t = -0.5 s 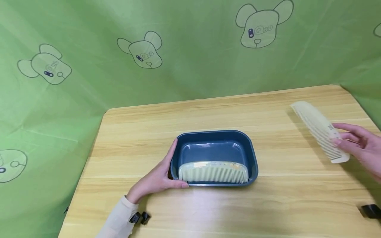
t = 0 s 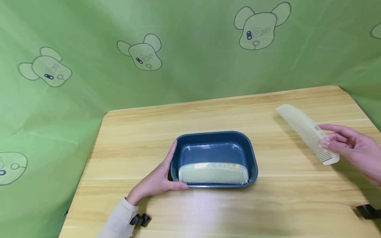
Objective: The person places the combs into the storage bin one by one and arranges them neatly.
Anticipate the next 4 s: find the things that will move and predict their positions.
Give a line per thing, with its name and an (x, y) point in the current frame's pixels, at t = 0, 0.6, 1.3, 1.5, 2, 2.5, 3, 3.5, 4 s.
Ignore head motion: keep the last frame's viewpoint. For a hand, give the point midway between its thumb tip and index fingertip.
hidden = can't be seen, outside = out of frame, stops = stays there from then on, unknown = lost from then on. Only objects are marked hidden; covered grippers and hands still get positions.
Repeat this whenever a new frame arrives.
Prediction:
pale green plastic comb: (307, 133) (289, 137) (270, 138) (264, 139) (248, 144) (235, 147) (223, 152) (216, 161) (214, 169)
right hand: (327, 134) (309, 137) (290, 137) (283, 137) (268, 140) (254, 142) (243, 146) (234, 154) (229, 160)

